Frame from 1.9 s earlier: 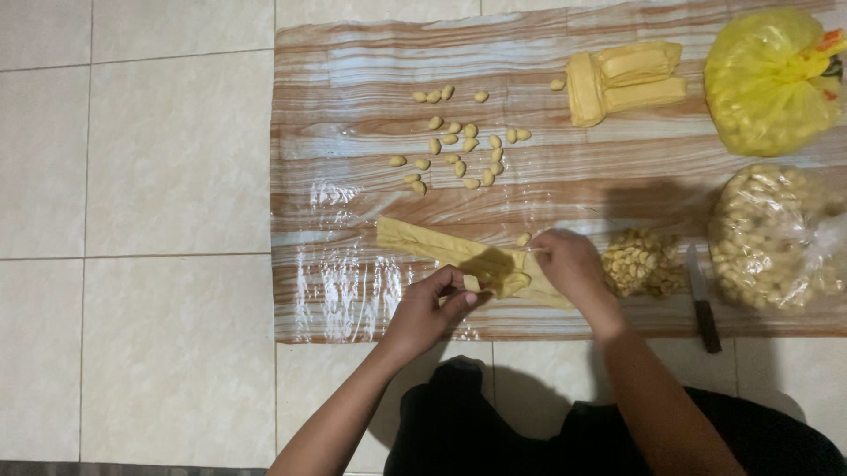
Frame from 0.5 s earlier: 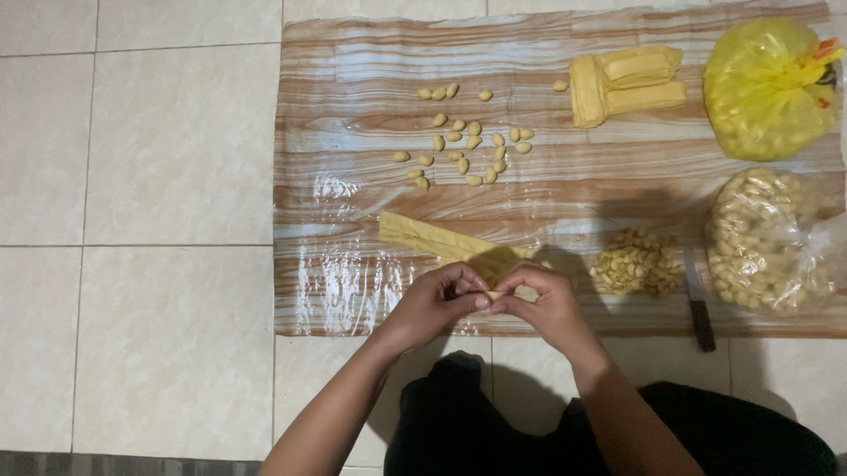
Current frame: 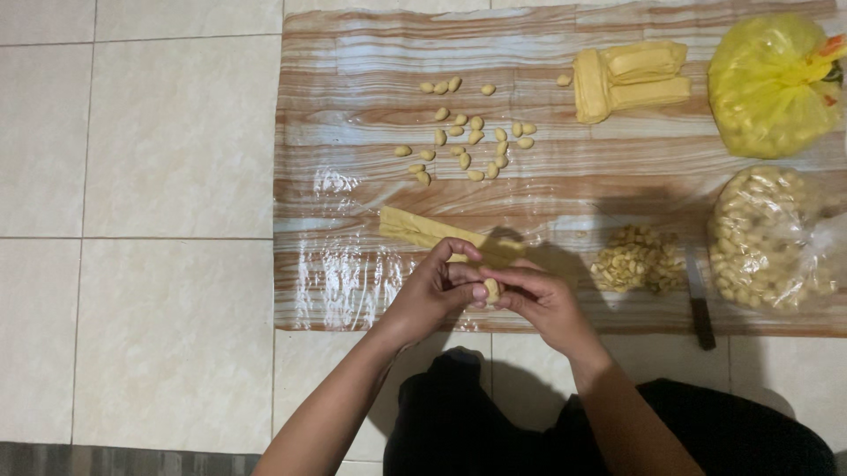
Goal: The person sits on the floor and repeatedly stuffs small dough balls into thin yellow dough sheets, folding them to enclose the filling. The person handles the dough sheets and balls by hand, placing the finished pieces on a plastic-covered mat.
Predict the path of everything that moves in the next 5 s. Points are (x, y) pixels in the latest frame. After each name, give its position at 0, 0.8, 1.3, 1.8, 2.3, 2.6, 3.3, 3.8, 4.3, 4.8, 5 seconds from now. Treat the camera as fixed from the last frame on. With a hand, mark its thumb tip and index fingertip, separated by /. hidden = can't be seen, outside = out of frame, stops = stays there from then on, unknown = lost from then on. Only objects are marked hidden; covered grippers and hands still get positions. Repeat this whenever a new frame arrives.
thin yellow dough strip: (466, 271) (490, 275) (504, 277) (498, 271) (496, 270) (476, 271) (490, 277) (475, 268) (482, 265) (489, 262) (516, 256)
small stuffed dough ball: (491, 290) (502, 283) (512, 227) (523, 167) (535, 100) stops
small stuffed dough ball: hidden hidden hidden hidden hidden hidden (502, 274) (498, 284) (507, 281) (476, 189) (476, 189)
left hand: (482, 288)/(479, 262) (494, 287)/(484, 283) (512, 296)/(506, 293) (503, 290)/(495, 268) (502, 280)/(500, 265) (493, 271)/(491, 256) (498, 283)/(496, 261) (497, 278)/(491, 263) (504, 268)/(507, 259) (500, 264)/(507, 259) (492, 257)/(508, 250)
right hand: (497, 303)/(491, 271) (494, 298)/(498, 288) (550, 247)/(555, 227) (538, 242)/(537, 233) (495, 275)/(505, 240) (487, 289)/(495, 269) (507, 283)/(503, 261) (500, 298)/(501, 277) (504, 288)/(507, 282) (597, 245)/(595, 237) (604, 269)/(600, 262)

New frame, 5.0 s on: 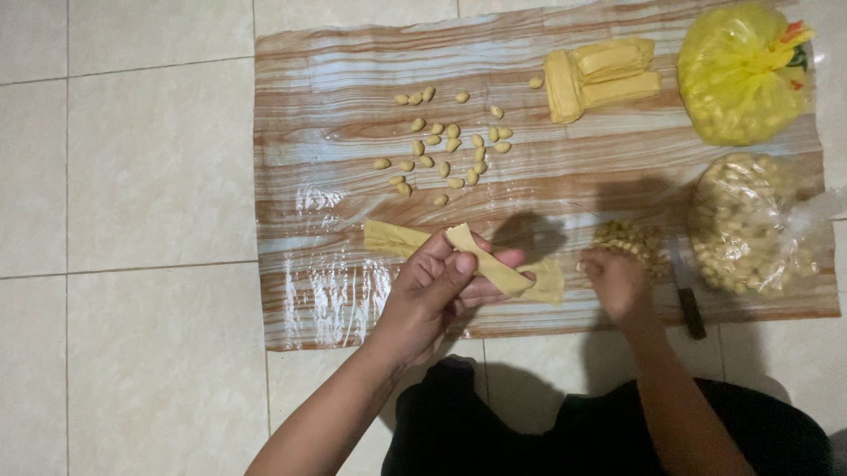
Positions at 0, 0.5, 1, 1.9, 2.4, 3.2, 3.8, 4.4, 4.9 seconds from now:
thin yellow dough strip: (487, 260) (483, 282) (487, 267) (492, 288) (476, 277) (504, 290) (492, 267) (510, 264) (504, 251)
small stuffed dough ball: hidden hidden hidden (499, 293) (497, 296) (518, 291) (477, 129) stops
left hand: (463, 262)/(479, 255) (493, 303)/(485, 290) (495, 284)/(485, 251) (495, 301)/(496, 284) (489, 279)/(481, 262) (502, 265)/(517, 241) (494, 271)/(484, 271) (516, 287)/(504, 263) (514, 267)/(514, 248)
right hand: (590, 267)/(586, 261) (569, 281)/(573, 275) (503, 289)/(505, 272) (503, 292)/(504, 280) (496, 299)/(496, 274) (512, 286)/(511, 280) (634, 194)/(646, 181) (573, 225)/(576, 218) (504, 266)/(520, 238)

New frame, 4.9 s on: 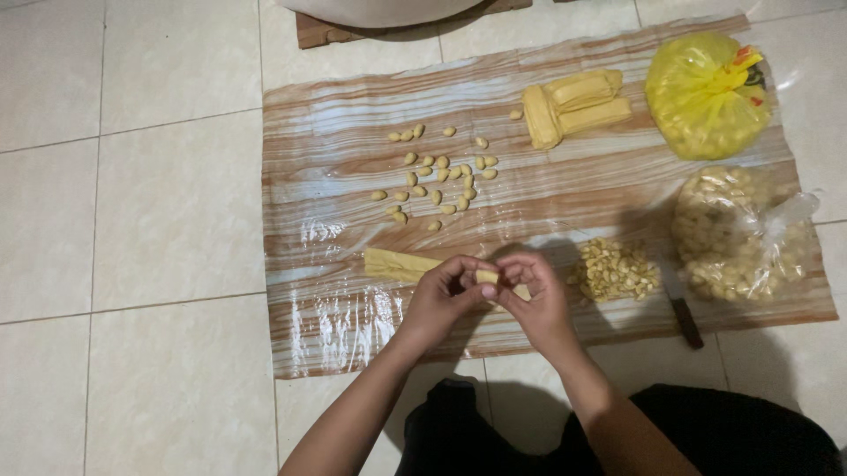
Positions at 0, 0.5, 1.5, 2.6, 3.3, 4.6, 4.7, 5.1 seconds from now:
thin yellow dough strip: (486, 276) (471, 290) (477, 289) (474, 285) (491, 282) (482, 291) (482, 293) (470, 287)
small stuffed dough ball: hidden (481, 301) (490, 300) (456, 182) stops
left hand: (494, 290)/(495, 273) (481, 288)/(478, 278) (489, 292)/(484, 279) (474, 290)/(464, 287) (501, 295)/(491, 279) (495, 305)/(497, 287) (495, 305)/(497, 282) (488, 289)/(481, 267)
right hand: (488, 291)/(500, 265) (491, 307)/(492, 291) (496, 309)/(497, 291) (576, 265)/(569, 258) (508, 280)/(507, 271) (501, 296)/(504, 284) (500, 297)/(503, 277) (495, 305)/(494, 284)

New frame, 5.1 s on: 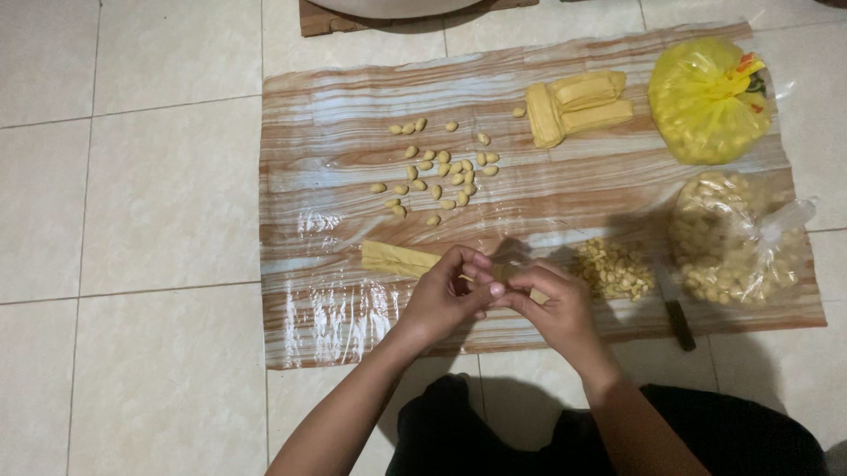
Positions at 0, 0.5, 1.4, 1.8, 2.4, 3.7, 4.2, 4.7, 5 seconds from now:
thin yellow dough strip: (474, 282) (481, 276) (493, 268) (501, 271) (501, 269) (495, 278) (509, 284) (520, 289) (508, 282)
small stuffed dough ball: (499, 291) (513, 291) (524, 193) stops
left hand: (493, 284)/(485, 263) (503, 287)/(501, 283) (496, 271)/(493, 265) (504, 286)/(492, 285) (509, 280)/(505, 268) (510, 273)/(503, 255) (517, 292)/(511, 287) (521, 296)/(500, 306) (511, 290)/(494, 297)
right hand: (498, 301)/(497, 280) (509, 300)/(509, 290) (582, 250)/(588, 246) (572, 237)/(578, 224) (503, 279)/(511, 259) (514, 289)/(515, 268) (513, 306)/(516, 302) (574, 245)/(569, 232) (576, 246)/(578, 235)

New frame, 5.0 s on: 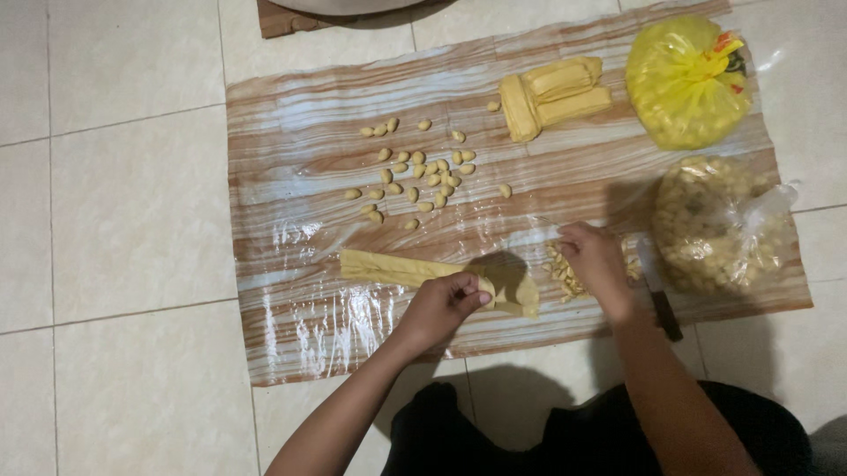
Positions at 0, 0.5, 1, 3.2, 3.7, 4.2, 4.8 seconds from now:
thin yellow dough strip: (486, 290) (487, 293) (487, 291) (455, 288) (447, 301) (451, 287) (477, 317)
left hand: (488, 297)/(472, 305) (490, 310)/(475, 303) (498, 306)/(494, 291) (469, 297)/(457, 298) (459, 312)/(452, 310) (463, 299)/(458, 292) (489, 334)/(477, 313)
right hand: (559, 245)/(560, 233) (541, 243)/(538, 235) (516, 287)/(522, 277) unknown

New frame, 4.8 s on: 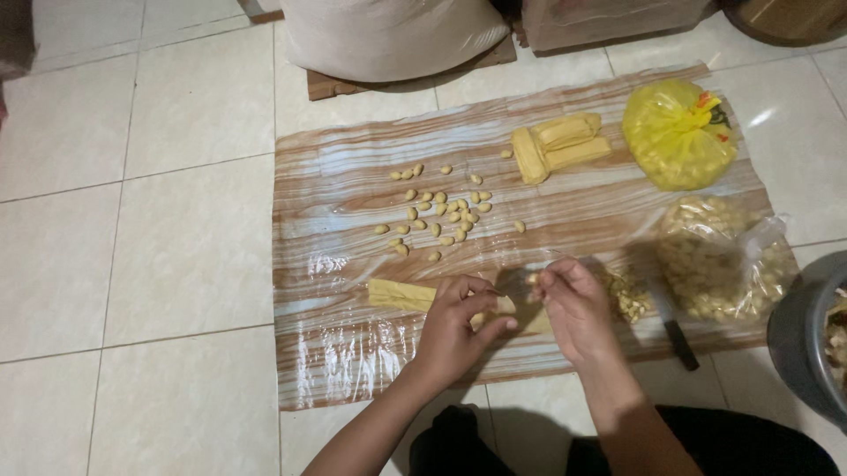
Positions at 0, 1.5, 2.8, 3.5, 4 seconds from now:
thin yellow dough strip: (500, 305) (447, 279) (502, 301) (488, 288) (491, 293)
left hand: (512, 320)/(500, 302) (448, 284)/(439, 265) (501, 289)/(500, 279) (498, 284)/(495, 259) (506, 296)/(506, 291)
right hand: (535, 278)/(537, 274) (487, 275)/(473, 259) (500, 316)/(505, 290) (513, 300)/(506, 271) (511, 305)/(512, 296)

